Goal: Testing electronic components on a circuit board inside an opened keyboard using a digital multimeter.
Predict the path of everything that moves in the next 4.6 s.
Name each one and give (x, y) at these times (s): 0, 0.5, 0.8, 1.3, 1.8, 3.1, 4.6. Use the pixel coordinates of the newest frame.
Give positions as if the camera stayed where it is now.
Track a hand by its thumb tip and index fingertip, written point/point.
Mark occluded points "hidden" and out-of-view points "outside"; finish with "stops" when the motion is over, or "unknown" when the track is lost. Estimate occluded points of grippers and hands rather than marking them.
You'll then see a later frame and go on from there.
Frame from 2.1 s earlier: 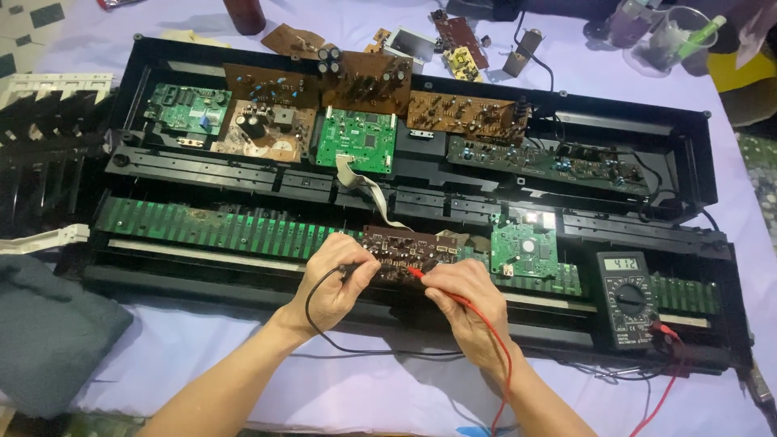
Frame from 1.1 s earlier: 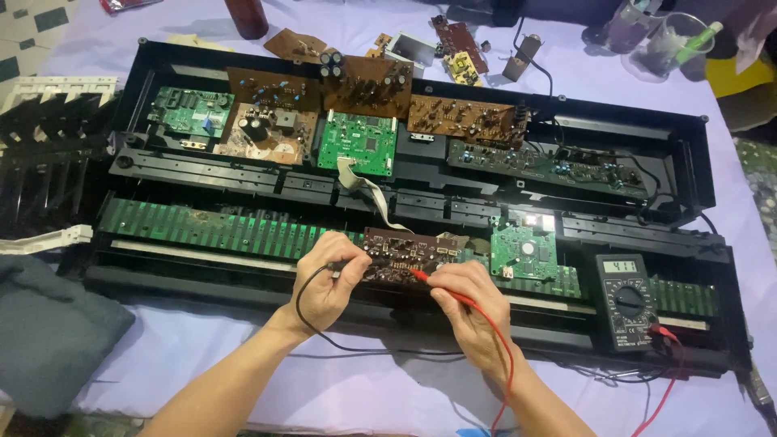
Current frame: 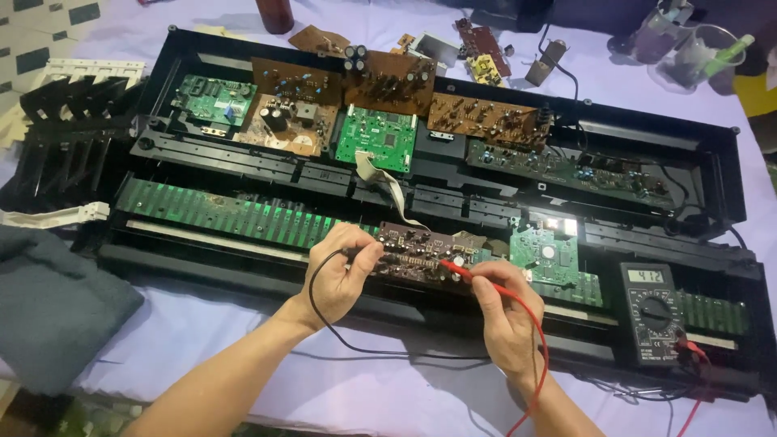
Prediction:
black multimeter probe: (361, 251) (359, 251) (358, 251) (356, 250) (348, 245) (344, 244) (356, 249)
left hand: (377, 246)/(373, 260) (375, 244)/(371, 259) (376, 245)/(371, 259) (374, 244)/(368, 258) (365, 237)/(361, 255) (363, 235)/(353, 254) (372, 245)/(366, 259)

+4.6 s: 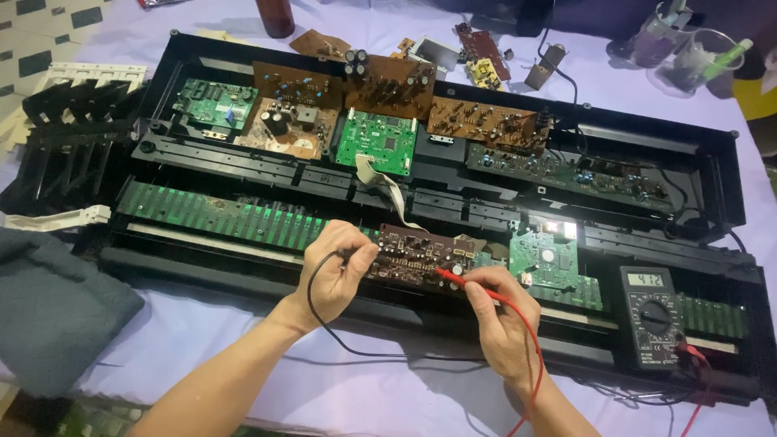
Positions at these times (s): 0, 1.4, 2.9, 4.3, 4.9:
red multimeter probe: (464, 283) (464, 282) (498, 265) (507, 270) (510, 275)
black multimeter probe: (356, 252) (365, 260) (366, 259) (367, 259) (340, 249)
left hand: (372, 248)/(366, 262) (382, 257)/(379, 268) (383, 255)/(378, 269) (382, 256)/(379, 267) (356, 238)/(358, 253)
right hand: (473, 283)/(464, 285) (473, 292)/(463, 282) (506, 267)/(493, 264) (523, 266)/(500, 271) (527, 270)/(508, 274)

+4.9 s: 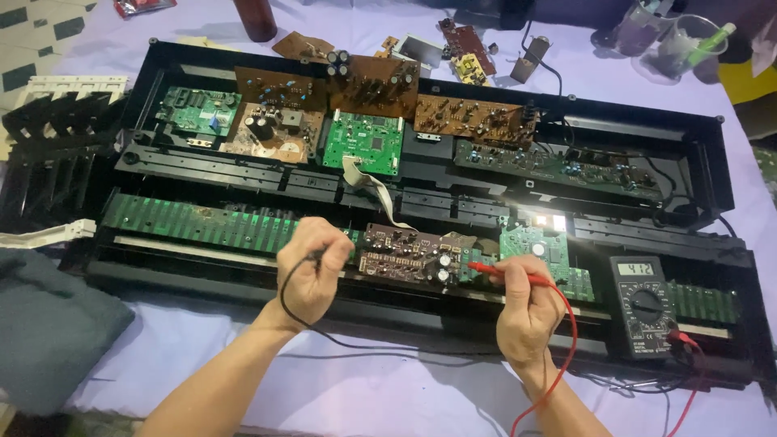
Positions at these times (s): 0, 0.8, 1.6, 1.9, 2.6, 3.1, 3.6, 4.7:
red multimeter probe: (499, 272) (491, 268) (488, 267) (494, 264) (488, 264) (485, 263) (496, 263) (492, 269)
black multimeter probe: (327, 254) (328, 246) (343, 260) (338, 261) (362, 267) stops
left hand: (342, 242)/(346, 257) (344, 233)/(341, 252) (359, 251)/(356, 266) (353, 250)/(354, 266) (374, 265)/(373, 278) (378, 268)/(376, 279) stops
right hand: (516, 266)/(498, 270) (500, 264)/(485, 266) (496, 265)/(485, 265) (503, 264)/(492, 261) (497, 264)/(485, 263) (491, 263)/(480, 262) (506, 264)/(492, 263) (504, 267)/(491, 268)

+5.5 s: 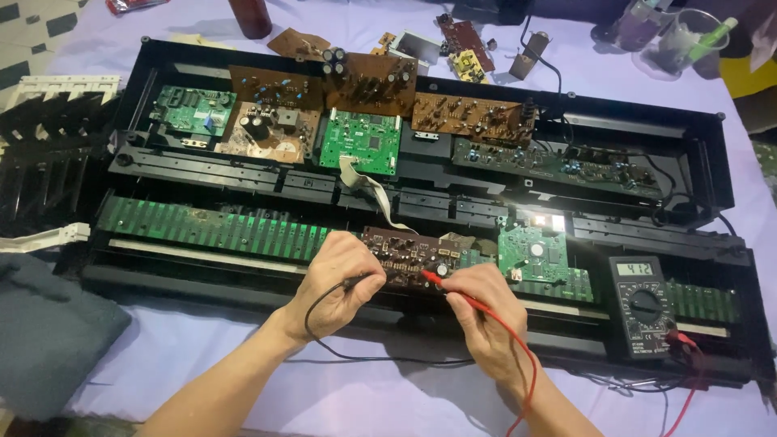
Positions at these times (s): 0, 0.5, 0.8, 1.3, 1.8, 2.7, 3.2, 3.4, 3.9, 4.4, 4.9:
red multimeter probe: (449, 288) (478, 279) (487, 270) (480, 269) (478, 268) (501, 267) (497, 267) (498, 268) (504, 271) (501, 274) (492, 269)
black multimeter probe: (363, 279) (354, 275) (332, 251) (332, 252) (333, 256) (343, 272) (356, 286) (358, 286) (358, 285) (362, 288) (365, 281)
left hand: (380, 278)/(376, 287) (373, 271)/(372, 283) (346, 242)/(348, 254) (344, 243)/(346, 260) (345, 243)/(347, 263) (363, 263)/(362, 279) (374, 279)/(373, 292) (374, 280)/(375, 293) (376, 278)/(377, 289) (380, 284)/(384, 293) (385, 275)/(387, 288)
right hand: (452, 296)/(444, 285) (490, 287)/(476, 278) (502, 267)/(482, 271) (490, 267)/(475, 265) (487, 267)/(474, 265) (527, 255)/(495, 263) (496, 256)/(492, 260) (501, 254)/(493, 261) (509, 258)/(493, 268) (503, 262)/(492, 271) (489, 258)/(480, 265)

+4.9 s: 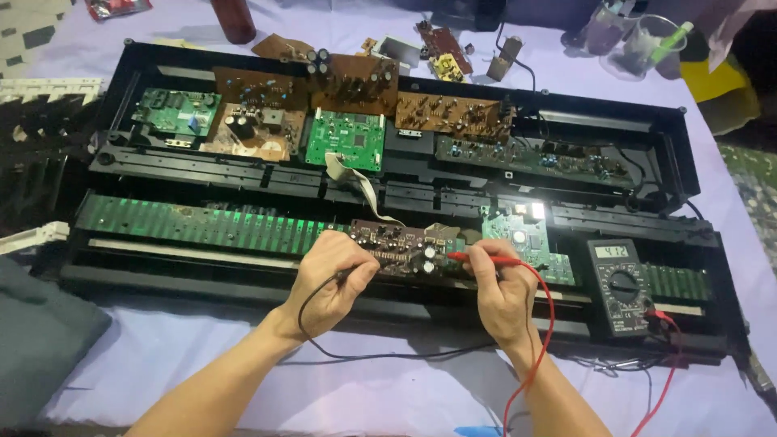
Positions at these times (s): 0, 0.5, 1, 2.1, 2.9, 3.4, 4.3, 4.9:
black multimeter probe: (354, 271) (359, 270) (355, 267) (351, 266) (352, 265) (353, 265) (334, 252) (344, 263)
left hand: (374, 263)/(376, 278) (378, 268)/(379, 273) (373, 261)/(375, 270) (369, 258)/(369, 273) (371, 258)/(369, 273) (371, 257)/(370, 272) (350, 240)/(351, 258) (362, 254)/(360, 272)

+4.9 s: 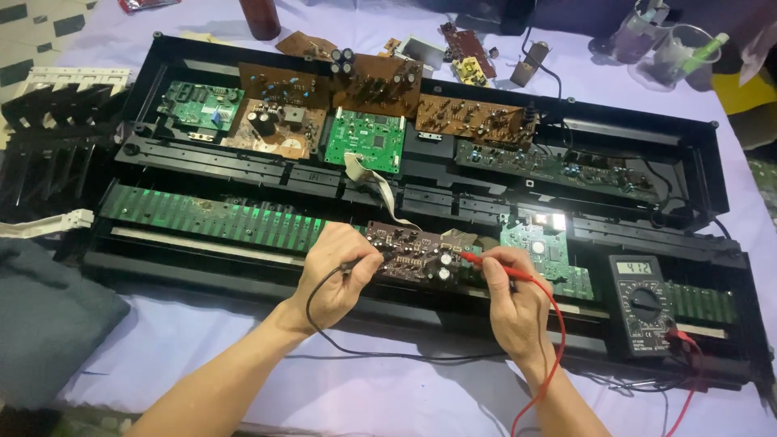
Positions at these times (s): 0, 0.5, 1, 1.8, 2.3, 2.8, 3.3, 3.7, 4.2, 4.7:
left hand: (380, 253)/(377, 271) (379, 251)/(376, 269) (379, 253)/(376, 268) (380, 254)/(377, 272) (386, 259)/(381, 275) (384, 263)/(381, 274) (388, 266)/(383, 276) (388, 267)/(383, 277) (390, 270)/(385, 277) (393, 272)/(388, 276)

